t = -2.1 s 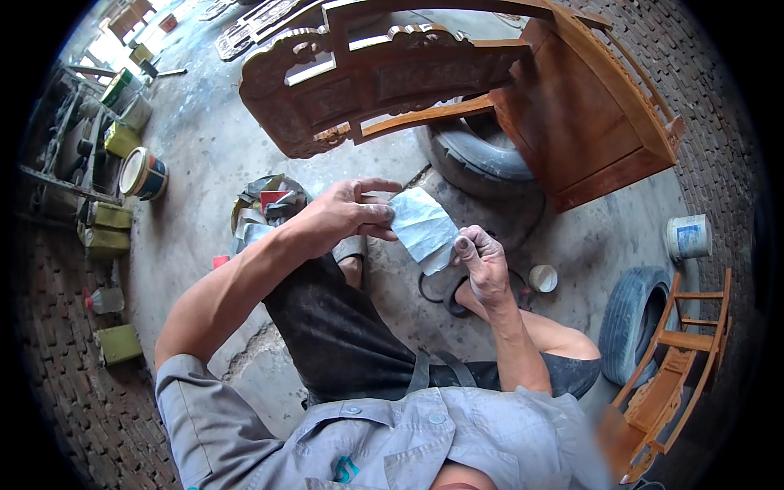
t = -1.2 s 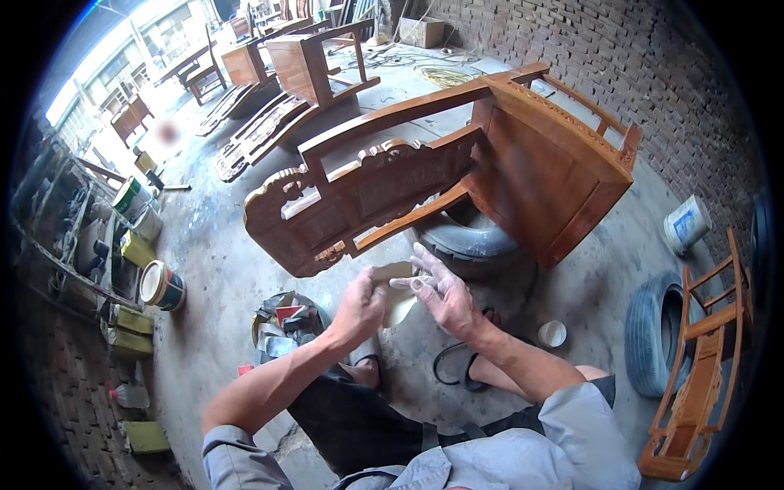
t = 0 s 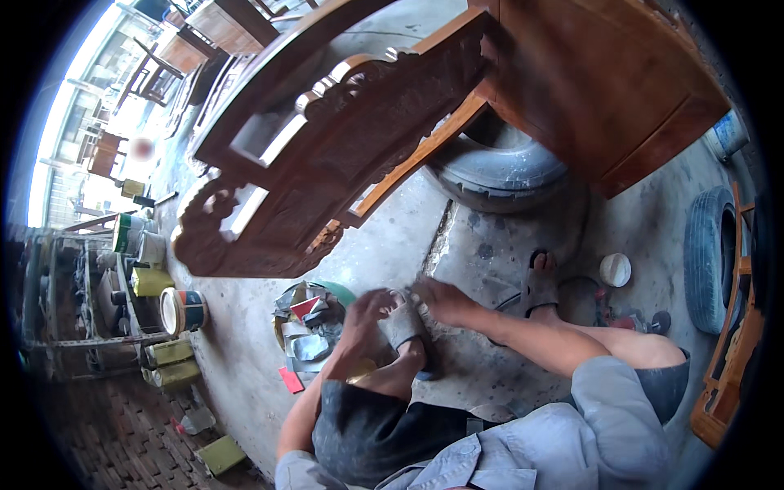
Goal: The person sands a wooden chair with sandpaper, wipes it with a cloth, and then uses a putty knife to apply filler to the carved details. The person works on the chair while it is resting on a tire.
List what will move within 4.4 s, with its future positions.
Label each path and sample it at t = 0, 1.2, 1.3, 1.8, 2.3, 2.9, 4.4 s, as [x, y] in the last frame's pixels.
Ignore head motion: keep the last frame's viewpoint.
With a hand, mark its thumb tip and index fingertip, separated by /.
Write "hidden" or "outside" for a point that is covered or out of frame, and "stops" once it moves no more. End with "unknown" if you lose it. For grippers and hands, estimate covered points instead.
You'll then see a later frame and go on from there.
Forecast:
folded piece of sandpaper: [402, 301] [363, 236] [402, 197] [469, 120] [480, 106] [490, 107] [458, 134]
left hand: [375, 298]/[384, 295] [259, 273]/[253, 265] [261, 274]/[256, 266] [264, 272]/[261, 267] [257, 279]/[255, 272] [259, 276]/[256, 269] [259, 289]/[257, 287]
right hand: [421, 297]/[415, 275] [381, 234]/[368, 211] [411, 207]/[399, 183] [473, 139]/[465, 113] [481, 110]/[477, 100] [493, 118]/[489, 107] [469, 141]/[462, 130]

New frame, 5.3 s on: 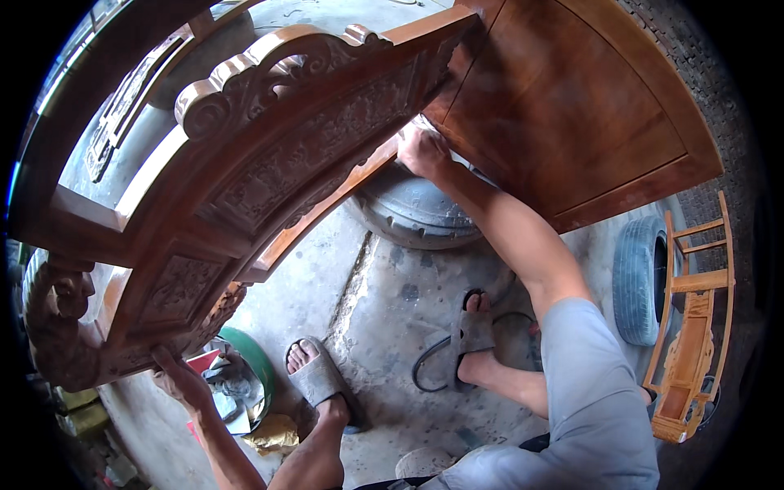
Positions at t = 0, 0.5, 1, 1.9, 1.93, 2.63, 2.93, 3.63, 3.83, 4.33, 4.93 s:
folded piece of sandpaper: [414, 130] [395, 157] [407, 149] [297, 254] [283, 274] [269, 268] [381, 151] [378, 162] [395, 152] [403, 124] [408, 126]
right hand: [394, 144]/[399, 137] [391, 176]/[380, 154] [393, 176]/[388, 163] [317, 253]/[311, 253] [311, 263]/[304, 263] [296, 271]/[289, 270] [372, 178]/[372, 157] [372, 187]/[375, 165] [386, 168]/[388, 149] [394, 138]/[397, 117] [406, 146]/[406, 125]

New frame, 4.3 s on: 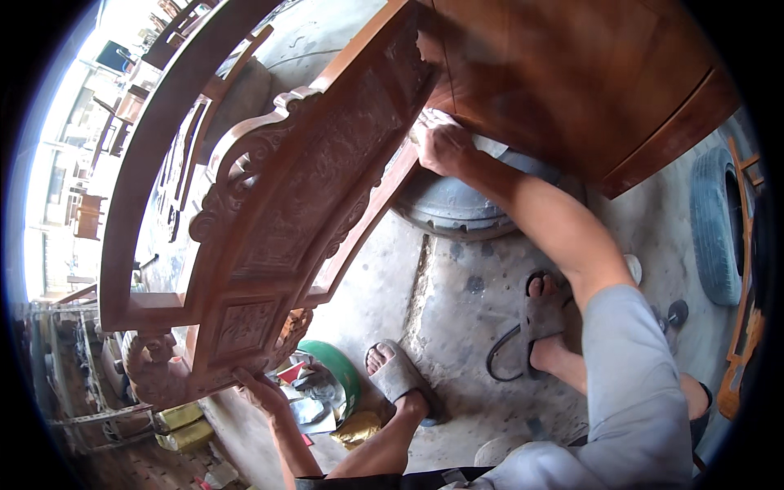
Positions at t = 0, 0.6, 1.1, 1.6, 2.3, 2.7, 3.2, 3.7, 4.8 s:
folded piece of sandpaper: [424, 122] [428, 123] [417, 149] [405, 178] [385, 226] [381, 224] [406, 313] [354, 276] [318, 318]
left hand: [230, 372]/[229, 361] [238, 369]/[234, 357] [237, 370]/[233, 356] [238, 369]/[240, 357] [245, 367]/[243, 353] [246, 364]/[243, 351] [253, 357]/[251, 350] stops
right hand: [420, 140]/[416, 117] [432, 144]/[426, 123] [410, 158]/[407, 143] [405, 205]/[398, 193] [390, 239]/[386, 244] [390, 245]/[384, 249] [408, 322]/[395, 287] [352, 282]/[350, 274] [326, 329]/[309, 304]

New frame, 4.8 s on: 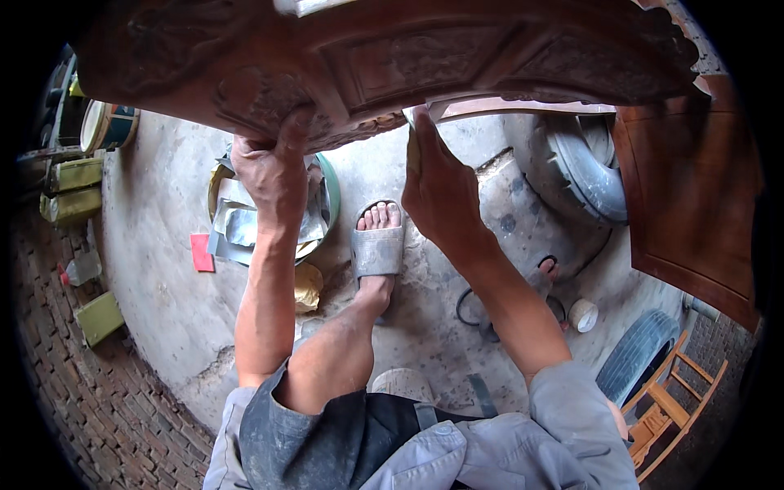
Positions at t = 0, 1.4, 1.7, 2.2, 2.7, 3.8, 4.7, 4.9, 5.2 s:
folded piece of sandpaper: [414, 132] [415, 128] [415, 128] [394, 128] [392, 133] [378, 161] [364, 150] [379, 130] [380, 130]
left hand: [304, 110]/[290, 100] [304, 110]/[288, 99] [303, 111]/[289, 99] [297, 107]/[287, 99] [298, 110]/[286, 97] [285, 115]/[278, 100] stops
right hand: [411, 151]/[421, 110] [408, 138]/[408, 118] [412, 132]/[404, 116] [390, 168]/[386, 122] [375, 165]/[379, 129] [380, 153]/[354, 139] [364, 192]/[368, 136] [365, 169]/[370, 120] [372, 176]/[375, 132]

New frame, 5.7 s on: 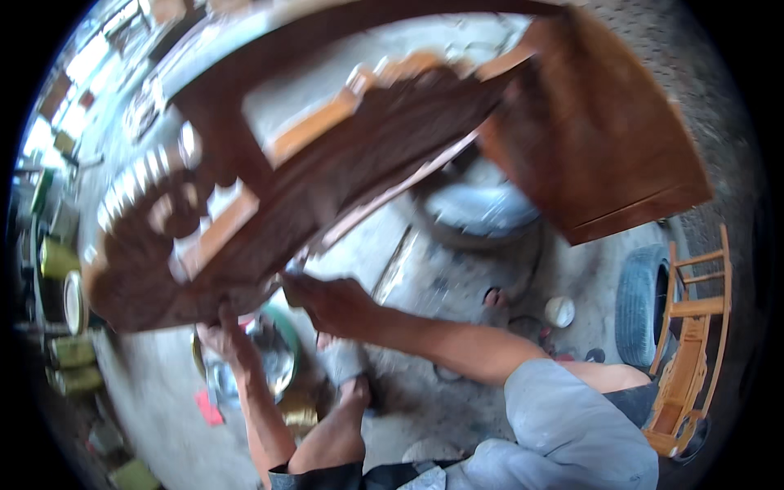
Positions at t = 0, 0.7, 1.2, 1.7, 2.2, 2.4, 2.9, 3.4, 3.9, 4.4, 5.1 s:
folded piece of sandpaper: [292, 274] [546, 73] [511, 64] [525, 74] [472, 82] [512, 62] [452, 92] [465, 81] [520, 61] [498, 63] [498, 68]
left hand: [222, 300]/[215, 291] [276, 32]/[234, 30] [253, 20]/[253, 78] [194, 9]/[229, 47] [186, 17]/[220, 62] [194, 10]/[229, 55] [181, 19]/[217, 66] [197, 6]/[229, 58] [211, 2]/[239, 53] [196, 14]/[226, 61] [208, 8]/[234, 56]
right hand: [313, 311]/[293, 272] [559, 90]/[543, 66] [516, 79]/[510, 62] [534, 85]/[525, 73] [492, 103]/[487, 81] [501, 88]/[496, 69] [464, 97]/[452, 100] [486, 91]/[472, 92] [503, 81]/[503, 78] [486, 77]/[493, 67] [496, 90]/[487, 83]

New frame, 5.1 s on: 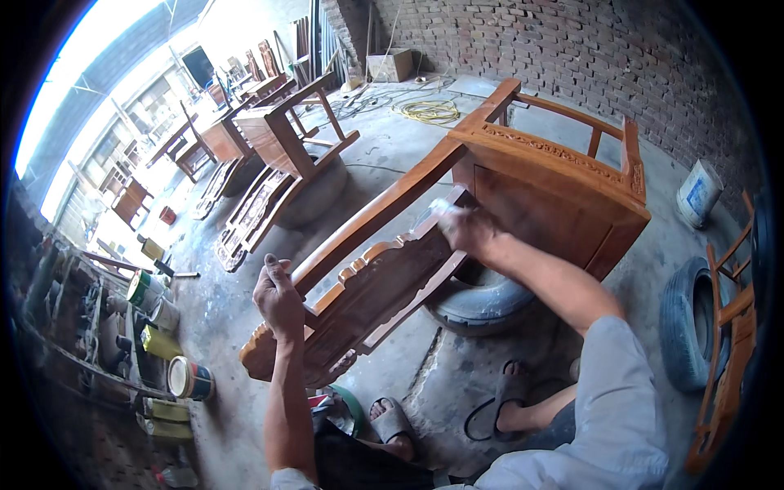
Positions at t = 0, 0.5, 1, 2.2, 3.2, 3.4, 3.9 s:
folded piece of sandpaper: [441, 209] [422, 237] [404, 243] [395, 247] [367, 262] [375, 254] [357, 267]
right hand: [442, 228]/[438, 223] [424, 228]/[415, 243] [412, 239]/[408, 252] [397, 249]/[395, 258] [371, 276]/[379, 271] [372, 267]/[381, 257] [356, 285]/[359, 276]

